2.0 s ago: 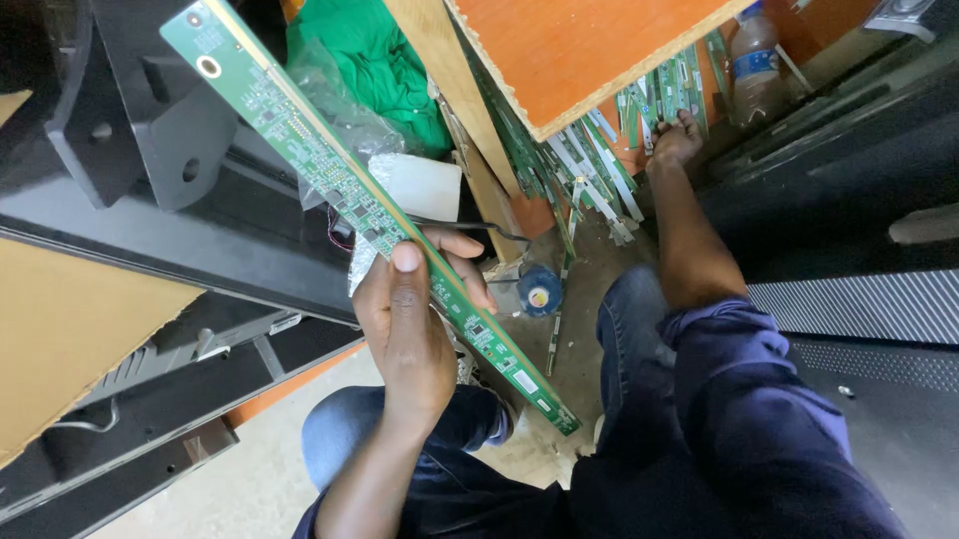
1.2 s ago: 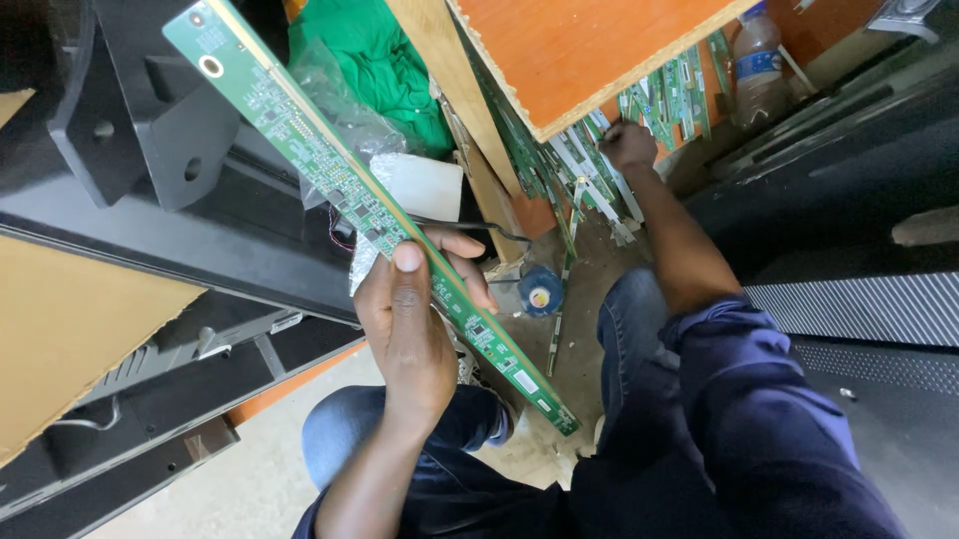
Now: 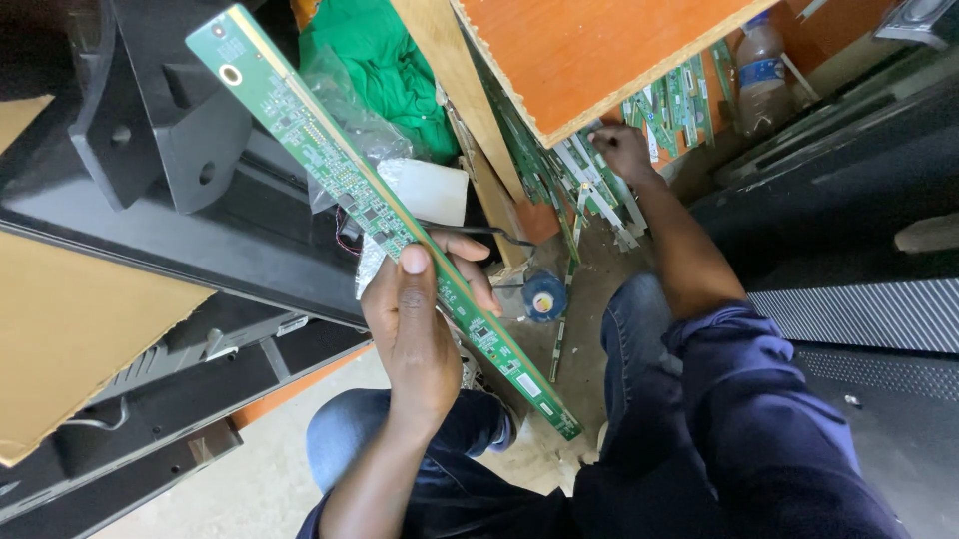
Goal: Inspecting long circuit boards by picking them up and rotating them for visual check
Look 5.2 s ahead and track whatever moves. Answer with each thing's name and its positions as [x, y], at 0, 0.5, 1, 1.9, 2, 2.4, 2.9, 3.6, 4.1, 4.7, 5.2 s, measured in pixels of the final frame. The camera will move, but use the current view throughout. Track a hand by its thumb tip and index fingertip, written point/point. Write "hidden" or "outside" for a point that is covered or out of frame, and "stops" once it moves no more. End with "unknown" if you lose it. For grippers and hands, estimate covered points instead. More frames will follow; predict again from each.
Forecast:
right hand: [586, 134]/[588, 130] [598, 142]/[605, 144] [643, 109]/[627, 113] [609, 148]/[603, 148] [598, 153]/[607, 148] [625, 120]/[626, 115] [670, 137]/[674, 127] [609, 143]/[602, 145] [641, 128]/[632, 122] [661, 115]/[658, 114] [673, 130]/[694, 109]

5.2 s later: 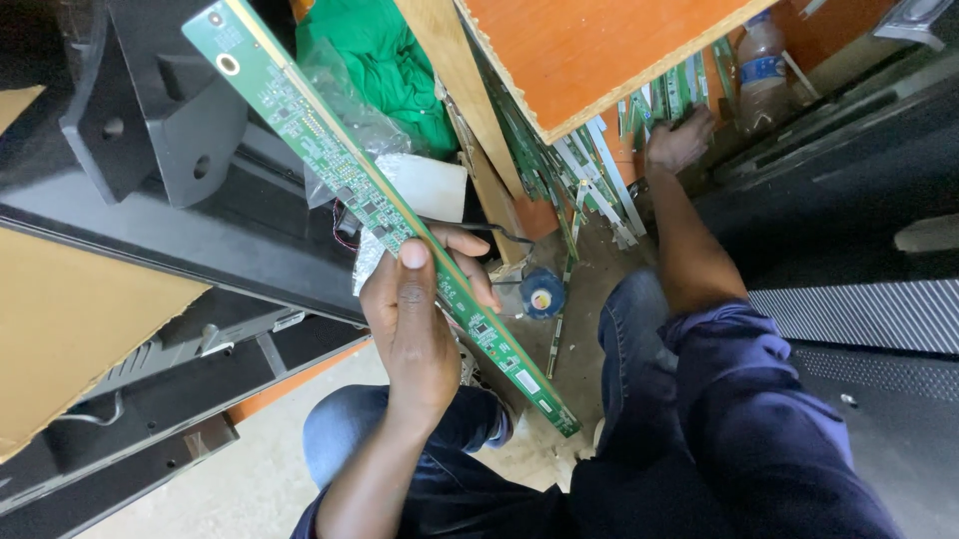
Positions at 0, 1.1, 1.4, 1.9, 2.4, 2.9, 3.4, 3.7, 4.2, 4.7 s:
right hand: [673, 125]/[696, 104] [575, 133]/[580, 146] [607, 124]/[601, 132] [667, 103]/[659, 100] [582, 128]/[581, 109] [594, 125]/[596, 123] [668, 98]/[663, 95] [605, 131]/[606, 141] [586, 145]/[591, 144] [582, 109]/[581, 113]

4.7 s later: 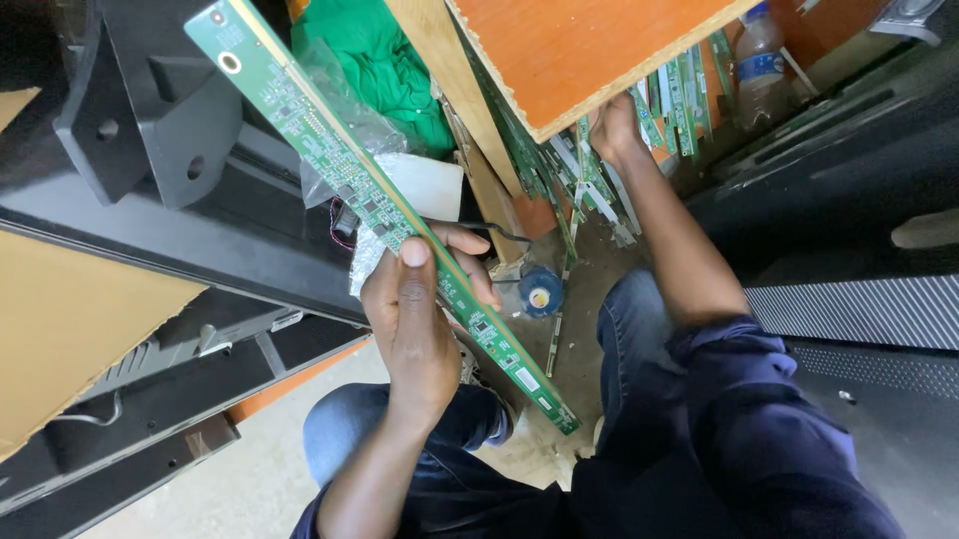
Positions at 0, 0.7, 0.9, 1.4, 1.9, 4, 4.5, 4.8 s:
wide long green circuit board with gold edge: [391, 220] [394, 215] [404, 209] [422, 242] [445, 260] [414, 272] [383, 256] [398, 262]
narrow long green circuit board: [584, 153] [582, 160] [595, 198] [527, 255] [521, 262] [520, 245] [549, 171] [594, 171]
left hand: [411, 245]/[481, 249] [412, 240]/[482, 245] [422, 233]/[489, 240] [422, 225]/[469, 220] [445, 232]/[463, 201] [378, 219]/[396, 229] [344, 218]/[380, 217] [364, 213]/[391, 217]
right hand: [580, 108]/[579, 112] [580, 93]/[577, 100] [589, 160]/[579, 146] [556, 370]/[556, 308] [550, 371]/[549, 307] [556, 330]/[541, 308] [561, 272]/[553, 268] [576, 227]/[576, 210]

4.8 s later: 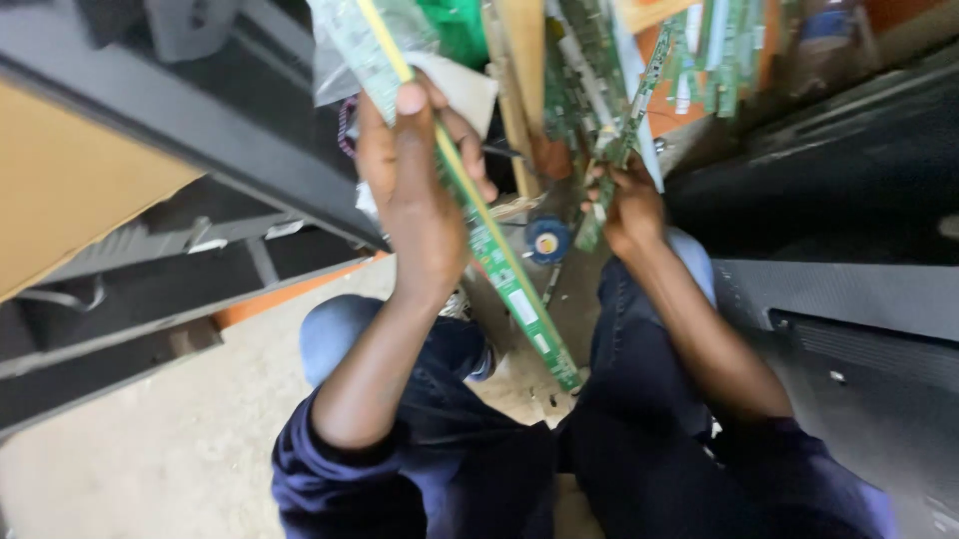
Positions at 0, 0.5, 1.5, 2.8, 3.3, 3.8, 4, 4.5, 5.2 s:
wide long green circuit board with gold edge: [442, 162] [432, 123] [438, 106] [445, 108] [444, 108] [426, 89] [426, 74] [422, 110] [421, 130]
long white strip: hidden [705, 12] [734, 24] stops
left hand: [415, 94]/[439, 108] [431, 96]/[458, 117] [449, 101]/[476, 124] [456, 103]/[479, 127] [460, 108]/[485, 131] [452, 103]/[477, 123] [453, 94]/[480, 114] [444, 118]/[471, 138] [435, 129]/[468, 151]
right hand: [605, 172]/[609, 153] [661, 63]/[711, 18] [668, 32]/[659, 23] [647, 90]/[662, 98] [697, 69]/[743, 43] [636, 18]/[630, 7] [634, 25]/[626, 22] [663, 38]/[651, 47] [671, 33]/[675, 26]

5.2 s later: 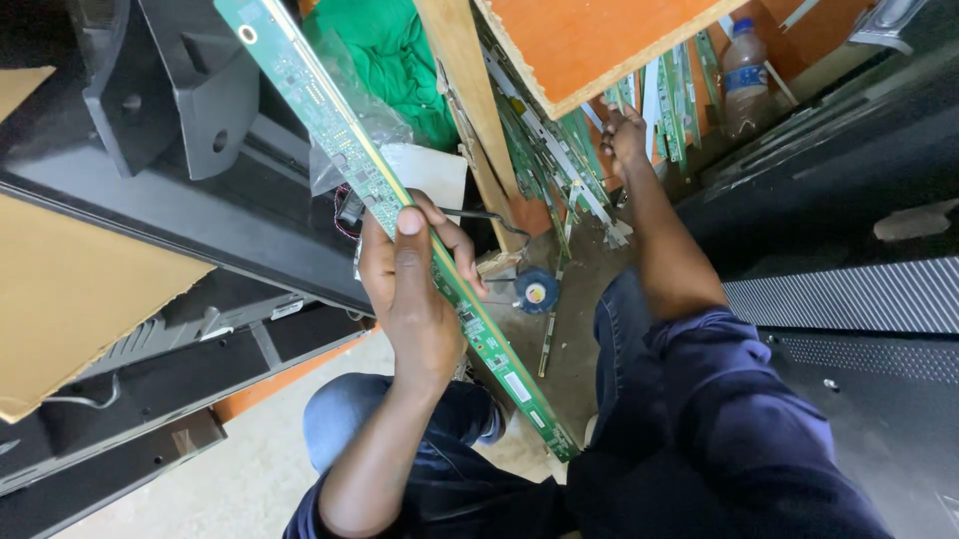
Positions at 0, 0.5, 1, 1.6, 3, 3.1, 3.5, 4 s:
right hand: [612, 103]/[615, 97] [615, 108]/[614, 97] [618, 102]/[617, 95] [594, 135]/[589, 112] [622, 119]/[645, 96] [594, 127]/[600, 121] [570, 145]/[578, 144] [608, 118]/[600, 119]

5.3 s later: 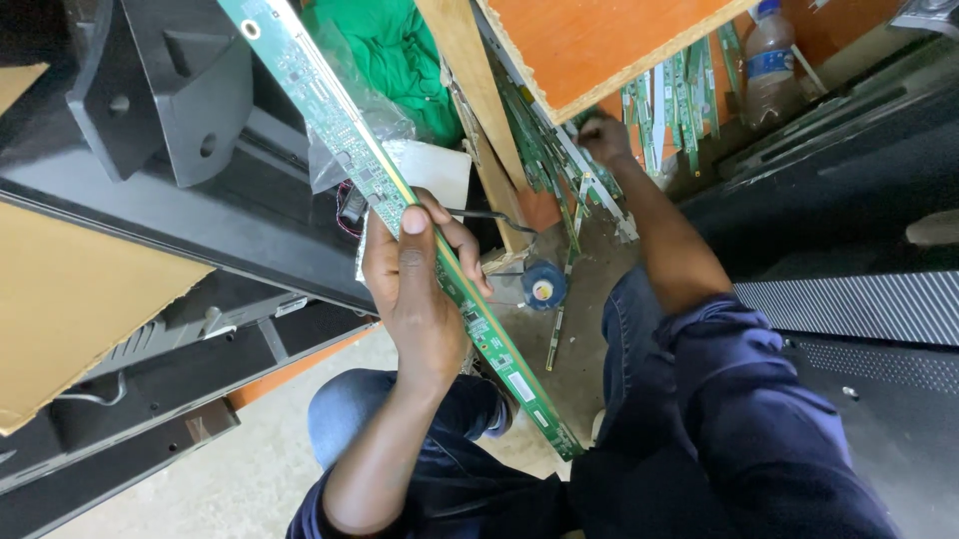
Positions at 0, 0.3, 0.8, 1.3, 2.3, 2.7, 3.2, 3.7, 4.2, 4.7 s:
right hand: [574, 139]/[579, 138] [620, 103]/[627, 106] [674, 118]/[670, 110] [588, 133]/[591, 134] [585, 121]/[579, 124] [588, 114]/[573, 110] [597, 132]/[593, 134] [599, 104]/[604, 110] [586, 99]/[584, 116] [559, 151]/[566, 106]

